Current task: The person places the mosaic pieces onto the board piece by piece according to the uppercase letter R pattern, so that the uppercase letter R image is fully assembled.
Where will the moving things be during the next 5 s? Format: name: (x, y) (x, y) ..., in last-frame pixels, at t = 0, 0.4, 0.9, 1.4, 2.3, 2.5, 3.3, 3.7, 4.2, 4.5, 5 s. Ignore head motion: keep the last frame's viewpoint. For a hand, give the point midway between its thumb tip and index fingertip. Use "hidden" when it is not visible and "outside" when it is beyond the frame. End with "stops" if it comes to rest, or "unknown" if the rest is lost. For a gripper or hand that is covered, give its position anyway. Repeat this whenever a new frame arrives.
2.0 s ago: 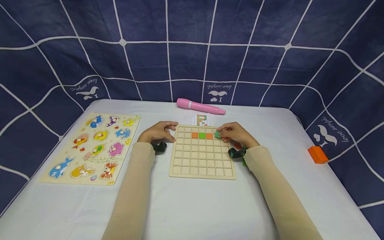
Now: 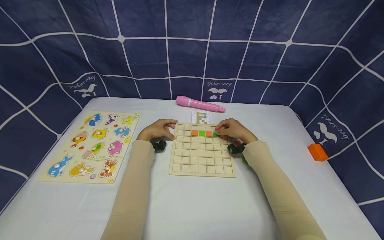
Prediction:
right hand: (214, 132) (225, 135) (248, 138) (265, 141) (268, 144) (267, 145) (264, 149) stops

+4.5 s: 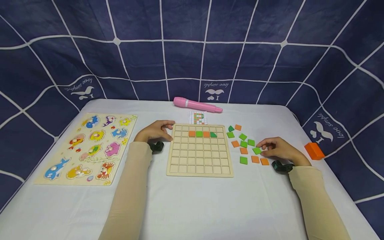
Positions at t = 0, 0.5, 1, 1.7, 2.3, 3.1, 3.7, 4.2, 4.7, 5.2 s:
light green square tile: (257, 151) (258, 148) (253, 143) (232, 138) (216, 137) (199, 138) (194, 139) stops
right hand: (260, 153) (261, 150) (256, 145) (235, 141) (217, 139) (199, 140) (193, 140) (191, 140) (191, 141) (202, 142)

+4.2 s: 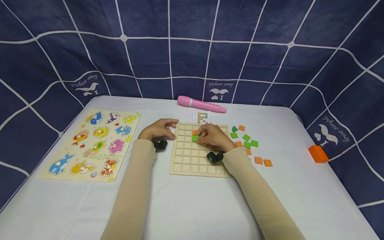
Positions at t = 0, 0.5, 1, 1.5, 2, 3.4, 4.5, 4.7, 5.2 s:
right hand: (195, 140) (195, 140) (206, 142) (228, 142) (251, 145) (279, 152) (274, 161) (274, 162) (273, 165)

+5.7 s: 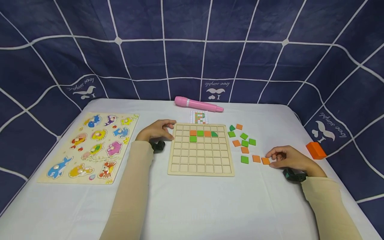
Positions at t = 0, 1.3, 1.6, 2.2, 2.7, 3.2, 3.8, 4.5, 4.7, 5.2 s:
orange square tile: (265, 161) (266, 155) (260, 152) (240, 146) (223, 142) (209, 140) (199, 142) (193, 144) stops
right hand: (270, 164) (269, 158) (263, 155) (243, 149) (225, 144) (210, 142) (199, 143) (193, 146) stops

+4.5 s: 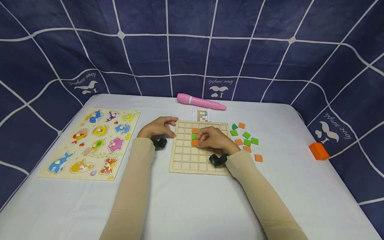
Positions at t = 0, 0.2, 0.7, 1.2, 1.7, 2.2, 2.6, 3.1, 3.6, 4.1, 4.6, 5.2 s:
right hand: (195, 144) (195, 145) (195, 145) (198, 142) (219, 136) (241, 131) (259, 127) (268, 128) (267, 128) (264, 132) (260, 138) (258, 143)

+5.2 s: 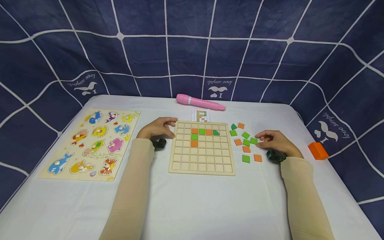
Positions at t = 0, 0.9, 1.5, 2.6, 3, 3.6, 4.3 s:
light green square tile: (254, 141) (254, 136) (241, 135) (209, 138) (204, 142) (201, 144) (202, 144)
right hand: (257, 143) (257, 138) (244, 137) (211, 140) (205, 144) stops

